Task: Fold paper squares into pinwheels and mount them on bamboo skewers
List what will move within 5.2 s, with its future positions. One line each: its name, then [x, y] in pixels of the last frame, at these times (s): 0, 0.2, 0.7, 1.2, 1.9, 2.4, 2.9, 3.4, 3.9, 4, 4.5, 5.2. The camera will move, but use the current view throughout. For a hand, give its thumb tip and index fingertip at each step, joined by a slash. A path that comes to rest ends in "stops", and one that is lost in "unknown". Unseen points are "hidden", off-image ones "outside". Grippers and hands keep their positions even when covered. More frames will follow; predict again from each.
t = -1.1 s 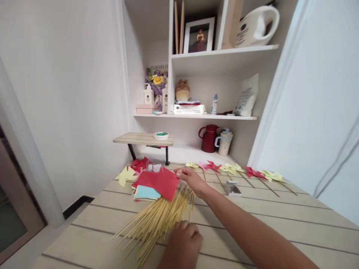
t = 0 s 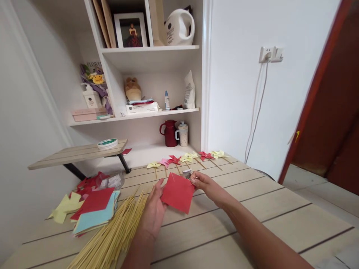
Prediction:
red paper square: [178, 193] [189, 200] [182, 204] [179, 196] [181, 190] [185, 188] [184, 194] [178, 190] [176, 189] [175, 189] [176, 192] [167, 187]
left hand: [157, 183]/[165, 178] [176, 193]/[175, 191] [170, 191]/[167, 192] [167, 189]/[164, 187] [171, 190]/[172, 188] [176, 192]/[177, 191] [177, 191]/[181, 187] [175, 190]/[177, 187] [173, 189]/[176, 188] [173, 189]/[176, 188] [172, 189]/[177, 186] [161, 185]/[165, 182]
right hand: [191, 178]/[195, 184] [189, 181]/[194, 186] [189, 176]/[184, 190] [182, 193]/[181, 183] [188, 179]/[186, 183] [189, 181]/[191, 179] [187, 185]/[189, 183] [187, 182]/[184, 181] [185, 186]/[184, 180] [185, 186]/[184, 180] [185, 186]/[183, 181] [181, 200]/[172, 192]

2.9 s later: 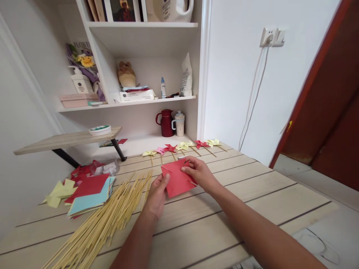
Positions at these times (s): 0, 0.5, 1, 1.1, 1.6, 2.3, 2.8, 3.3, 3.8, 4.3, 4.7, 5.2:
red paper square: [178, 177] [172, 175] [169, 174] [169, 174] [170, 177] [160, 172] [164, 170] [167, 169] [166, 171] [174, 174] [179, 178] [180, 163]
left hand: [171, 174]/[175, 171] [169, 174]/[171, 171] [167, 173]/[170, 172] [167, 173]/[170, 172] [166, 172]/[171, 170] [155, 169]/[159, 167] [160, 170]/[166, 167] [164, 170]/[168, 166] [173, 174]/[172, 172] [176, 178]/[172, 172] [178, 182]/[171, 163] [166, 169]/[161, 162]
right hand: [181, 168]/[183, 166] [181, 165]/[178, 165] [179, 169]/[178, 165] [179, 169]/[178, 165] [179, 170]/[178, 166] [175, 182]/[166, 175] [173, 175]/[173, 178] [174, 173]/[176, 177] [173, 175]/[176, 180] [183, 165]/[185, 149] [181, 181]/[179, 172] [182, 166]/[182, 166]

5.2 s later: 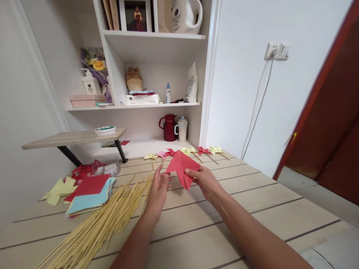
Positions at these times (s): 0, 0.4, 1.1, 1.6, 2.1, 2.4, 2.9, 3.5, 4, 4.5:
red paper square: [182, 167] [178, 170] [177, 173] [181, 178] [181, 177] [179, 179] [161, 172] [164, 173] [166, 171] [167, 172]
left hand: [168, 173]/[163, 166] [182, 180]/[182, 173] [176, 179]/[176, 180] [180, 181]/[179, 185] [174, 177]/[179, 175] [177, 179]/[177, 180] [160, 173]/[160, 175] [163, 174]/[164, 177] [165, 175]/[166, 179] [167, 176]/[167, 180]
right hand: [185, 171]/[184, 171] [181, 173]/[181, 172] [186, 167]/[185, 166] [180, 178]/[180, 179] [180, 178]/[179, 177] [178, 180]/[177, 180] [182, 173]/[182, 157] [174, 185]/[171, 185] [174, 180]/[176, 185] [174, 179]/[178, 184]

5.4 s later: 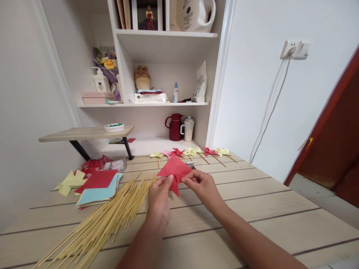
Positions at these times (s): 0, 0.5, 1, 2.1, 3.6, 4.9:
red paper square: [174, 172] [175, 171] [175, 173] [179, 172] [188, 179] [191, 178]
left hand: [174, 175]/[172, 177] [173, 173]/[174, 177] [173, 173]/[174, 177] [178, 174]/[179, 172] [187, 180]/[182, 171] [186, 178]/[185, 180]
right hand: [181, 178]/[186, 184] [182, 178]/[187, 184] [182, 179]/[187, 185] [184, 178]/[188, 182] [188, 183]/[186, 179] [188, 182]/[188, 179]

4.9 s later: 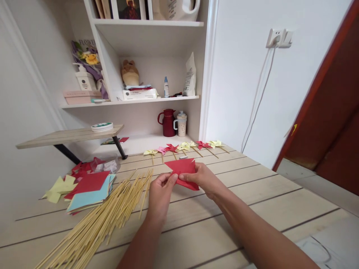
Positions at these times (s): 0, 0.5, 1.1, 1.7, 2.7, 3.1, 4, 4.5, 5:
red paper square: [182, 173] [182, 167] [179, 167] [177, 171] [178, 177] [177, 174] [166, 171] [160, 169] [165, 169]
left hand: [178, 174]/[177, 175] [178, 173]/[174, 166] [179, 174]/[176, 172] [174, 171]/[173, 171] [177, 174]/[176, 175] [177, 173]/[176, 172] [165, 169]/[165, 170] [159, 168]/[161, 169] [166, 170]/[166, 173]
right hand: [180, 177]/[180, 175] [180, 167]/[180, 164] [179, 167]/[179, 165] [176, 171]/[175, 168] [180, 173]/[180, 176] [178, 171]/[177, 172] [180, 168]/[178, 158] [170, 187]/[162, 182] [174, 174]/[173, 179]

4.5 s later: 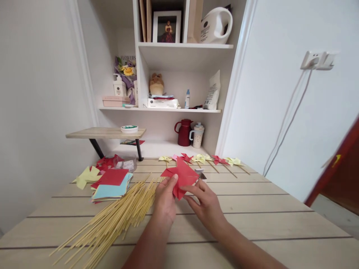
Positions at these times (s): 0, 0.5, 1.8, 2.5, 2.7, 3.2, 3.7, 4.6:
red paper square: [180, 176] [185, 176] [188, 179] [189, 179] [190, 180] [190, 179] [194, 187] [202, 180]
left hand: [179, 175]/[180, 176] [186, 178]/[185, 181] [190, 180]/[189, 182] [191, 180]/[188, 184] [192, 181]/[189, 184] [192, 181]/[189, 184] [194, 186]/[196, 190] [183, 173]/[176, 165]
right hand: [188, 196]/[181, 189] [193, 184]/[192, 188] [194, 186]/[196, 191] [194, 189]/[198, 194] [195, 189]/[199, 194] [194, 189]/[198, 194] [198, 185]/[201, 165] [203, 177]/[206, 185]

